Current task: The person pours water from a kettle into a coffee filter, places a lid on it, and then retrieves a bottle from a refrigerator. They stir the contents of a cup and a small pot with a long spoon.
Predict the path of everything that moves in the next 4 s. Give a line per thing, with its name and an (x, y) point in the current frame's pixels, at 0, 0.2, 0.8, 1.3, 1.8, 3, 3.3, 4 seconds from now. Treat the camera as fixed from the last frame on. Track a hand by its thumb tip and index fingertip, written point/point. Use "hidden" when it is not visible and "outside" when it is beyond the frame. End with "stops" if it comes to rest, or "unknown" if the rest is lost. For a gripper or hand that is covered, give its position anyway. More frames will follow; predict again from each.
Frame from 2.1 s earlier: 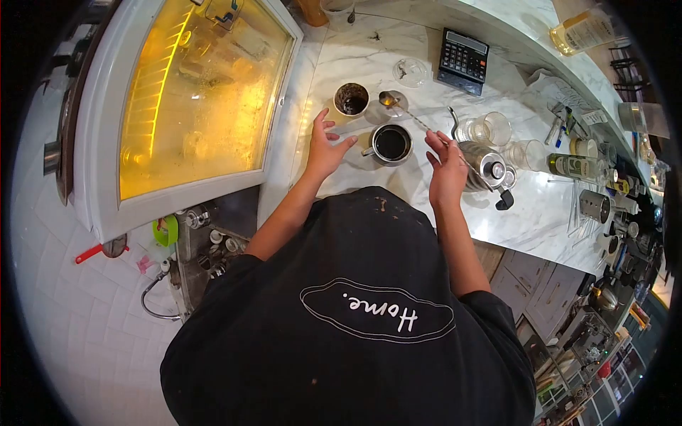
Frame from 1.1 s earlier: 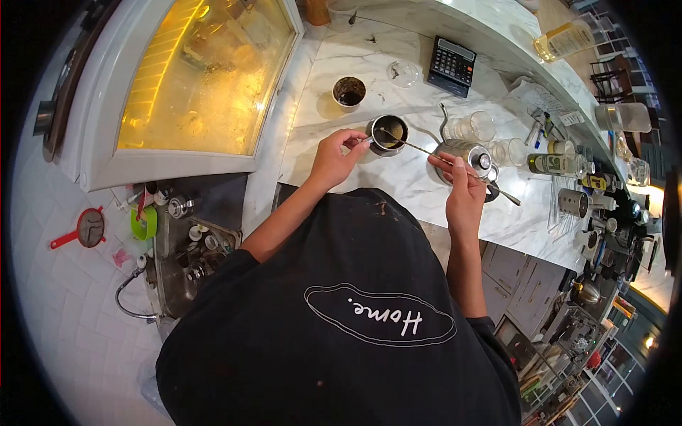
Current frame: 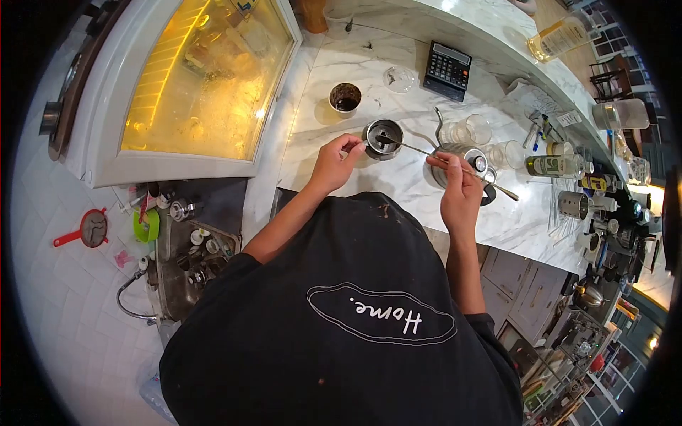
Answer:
long metal bar spoon: (450, 164) (459, 162) (472, 165) (476, 166) (466, 171) (526, 188) (550, 189) (556, 190)
steel coffee filter with handle: (384, 138) (384, 138) (385, 137) (385, 137) (384, 137) (404, 124) (473, 127) (484, 129)
left hand: (362, 147)/(361, 145) (363, 146)/(362, 144) (341, 131)/(329, 115) (344, 133)/(324, 103) (369, 143)/(364, 143) (386, 135)/(387, 146) (457, 134)/(456, 145) (470, 127)/(468, 136)
right hand: (455, 156)/(435, 158) (476, 160)/(453, 156) (492, 169)/(471, 160) (502, 176)/(482, 166) (491, 178)/(472, 168) (549, 199)/(532, 188) (567, 199)/(553, 189) (570, 198)/(558, 189)

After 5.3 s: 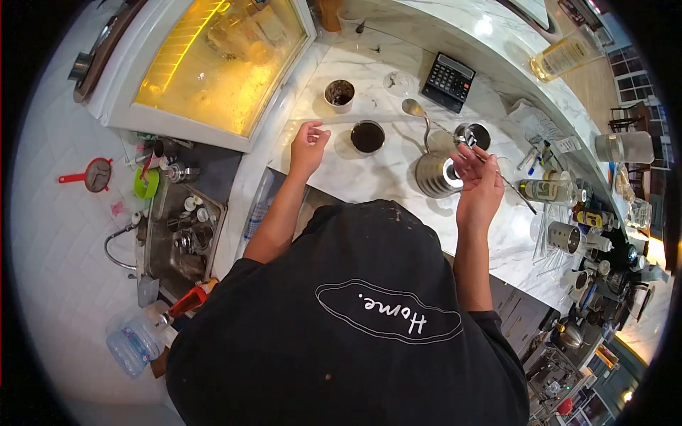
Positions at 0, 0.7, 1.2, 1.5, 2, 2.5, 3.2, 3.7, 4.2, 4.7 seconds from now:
long metal bar spoon: (477, 153) (409, 108) (370, 119) (377, 141) (391, 148) (399, 146) (405, 140) (402, 139) (408, 139) (433, 158)
paper cup of coffee grounds: (339, 95) (342, 93) (324, 106) (331, 117) (338, 127) (341, 129) (337, 132) (339, 123) (347, 122) (363, 131)
left hand: (330, 134)/(320, 124) (347, 110)/(335, 78) (339, 121)/(314, 80) (344, 132)/(332, 88) (345, 144)/(344, 100) (346, 147)/(349, 101) (341, 155)/(347, 106) (349, 145)/(341, 97) (358, 143)/(343, 93) (362, 155)/(361, 107)
right hand: (492, 157)/(473, 148) (424, 108)/(406, 104) (371, 117)/(365, 112) (364, 132)/(364, 130) (381, 136)/(377, 137) (405, 140)/(388, 140) (404, 126)/(382, 138) (406, 129)/(390, 134) (421, 130)/(399, 131) (465, 160)/(442, 157)

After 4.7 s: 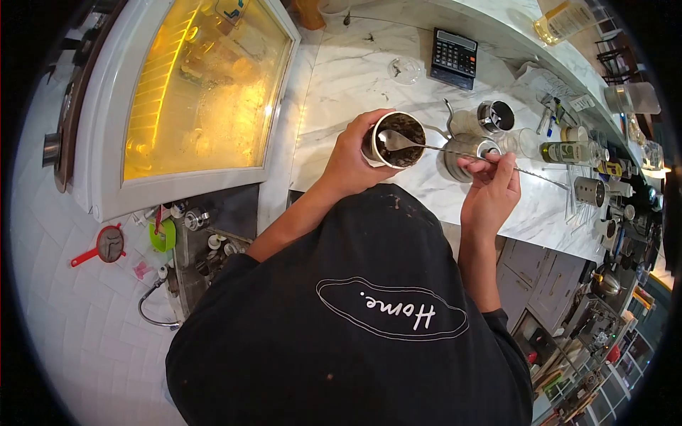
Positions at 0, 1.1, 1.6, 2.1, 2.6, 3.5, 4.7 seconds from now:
long metal bar spoon: (480, 159) (563, 152) (558, 151) (579, 159) (581, 189) (574, 180) (561, 175)
paper cup of coffee grounds: (397, 141) (474, 174) (486, 166) (499, 161) (520, 170) (514, 187) (502, 165)
left hand: (402, 167)/(390, 114) (480, 195)/(466, 153) (492, 181)/(480, 145) (501, 179)/(496, 139) (520, 184)/(525, 146) (511, 200)/(524, 166) (504, 178)/(498, 140)
right hand: (512, 157)/(488, 156) (573, 152)/(560, 146) (564, 151)/(549, 145) (600, 168)/(586, 159) (584, 185)/(571, 182) (570, 172)/(555, 180) (575, 169)/(559, 171)

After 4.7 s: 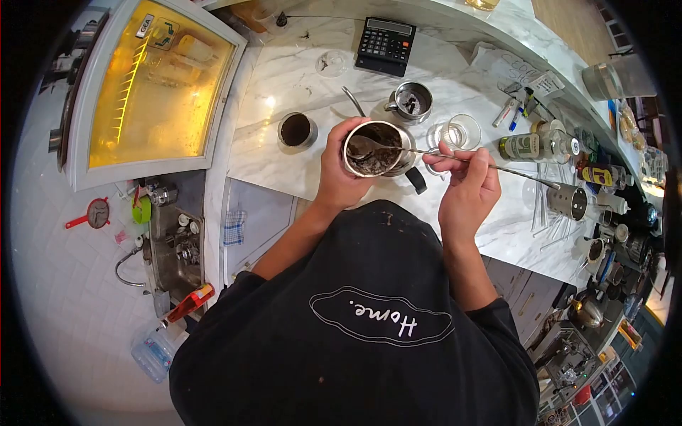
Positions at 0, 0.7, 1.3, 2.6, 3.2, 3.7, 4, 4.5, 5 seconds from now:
long metal bar spoon: (458, 159) (475, 133) (473, 141) (456, 210) (461, 206) (454, 191) (457, 178) (454, 181) (451, 189)
paper cup of coffee grounds: (373, 149) (356, 134) (362, 137) (368, 182) (373, 179) (372, 181) (372, 184) (366, 192) (359, 188)
left hand: (386, 166)/(360, 120) (374, 155)/(348, 116) (379, 160)/(356, 120) (382, 197)/(369, 149) (375, 198)/(378, 148) (373, 201)/(376, 154) (377, 205)/(375, 157) (374, 208)/(365, 164) (377, 200)/(349, 158)
right hand: (483, 151)/(457, 154) (489, 134)/(472, 126) (479, 139)/(459, 133) (452, 202)/(433, 198) (457, 196)/(438, 197) (437, 179)/(420, 186) (447, 165)/(423, 181) (447, 166)/(419, 169) (458, 173)/(427, 181)

